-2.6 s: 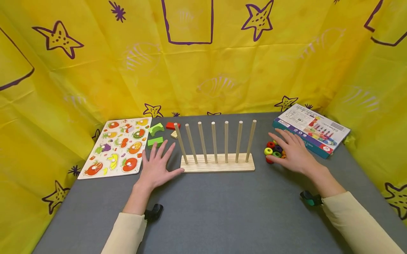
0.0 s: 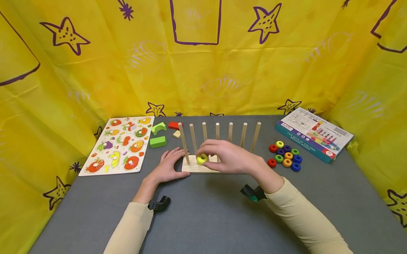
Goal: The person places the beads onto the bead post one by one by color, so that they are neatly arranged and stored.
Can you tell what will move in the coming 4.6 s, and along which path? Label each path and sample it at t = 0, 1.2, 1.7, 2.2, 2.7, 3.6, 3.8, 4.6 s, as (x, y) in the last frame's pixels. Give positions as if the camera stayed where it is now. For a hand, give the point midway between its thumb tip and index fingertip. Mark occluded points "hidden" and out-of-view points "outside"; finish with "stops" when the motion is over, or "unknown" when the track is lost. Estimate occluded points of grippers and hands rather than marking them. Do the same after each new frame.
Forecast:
yellow wooden bead: (202, 159) (188, 163) stops
yellow wooden bead: (280, 144) (280, 144) (280, 144) (280, 144) (280, 143) (280, 143) (280, 142) (258, 163)
right hand: (197, 162) (179, 125) (202, 147) (234, 170) (269, 153) (275, 142) (276, 142) (253, 167)

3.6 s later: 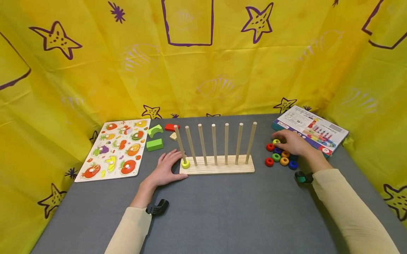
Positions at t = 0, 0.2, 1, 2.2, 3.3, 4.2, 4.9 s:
yellow wooden bead: (277, 142) (276, 141) (255, 163) (179, 127) (185, 161) stops
right hand: (272, 141) (272, 141) (251, 167) (172, 131) (192, 152) (249, 167) (265, 156)

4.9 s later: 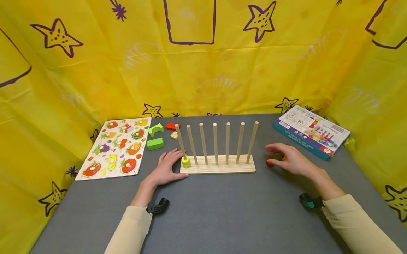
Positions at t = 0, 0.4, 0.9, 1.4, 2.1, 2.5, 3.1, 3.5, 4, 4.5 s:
red wooden bead: (270, 163) (270, 162) (272, 157) (256, 163) (201, 147) (189, 124) (196, 163) stops
right hand: (266, 156) (266, 163) (268, 159) (254, 167) (197, 152) (183, 129) (187, 128) (203, 145) (225, 168) (256, 166)

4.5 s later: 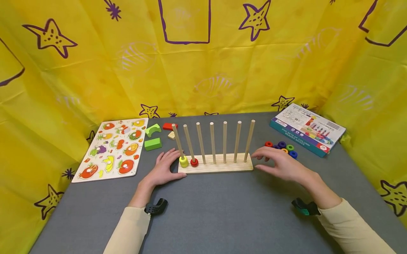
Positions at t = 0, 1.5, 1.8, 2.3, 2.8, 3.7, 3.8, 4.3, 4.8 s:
red wooden bead: (268, 144) (268, 143) (266, 151) (235, 167) (201, 148) (186, 125) (193, 159) stops
right hand: (253, 165) (265, 145) (262, 154) (230, 172) (195, 154) (179, 129) (180, 127) (197, 142) (215, 161)

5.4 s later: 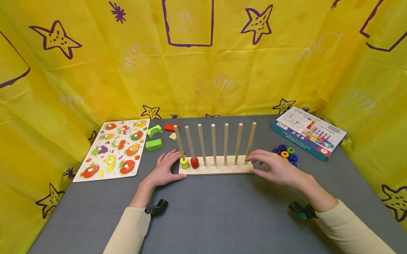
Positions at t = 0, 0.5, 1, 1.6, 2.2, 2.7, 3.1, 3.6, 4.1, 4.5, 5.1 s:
purple wooden bead: (276, 150) (276, 150) (276, 150) (275, 148) (261, 163) (226, 171) (207, 150) (201, 125) (205, 164) stops
right hand: (248, 168) (268, 154) (276, 149) (274, 148) (257, 166) (222, 174) (203, 155) (196, 128) (195, 126) (213, 151) (235, 175)

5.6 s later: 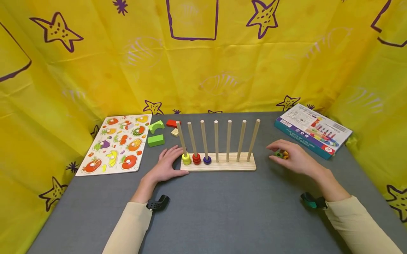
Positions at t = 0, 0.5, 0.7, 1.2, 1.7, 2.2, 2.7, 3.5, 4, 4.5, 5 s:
purple wooden bead: (287, 145) (287, 145) (287, 145) (286, 144) (278, 151) (246, 166) (214, 146) (203, 125) (207, 157) stops
right hand: (268, 155) (282, 144) (283, 143) (282, 145) (274, 151) (241, 169) (210, 149) (196, 124) (214, 140) (231, 163) (266, 159)

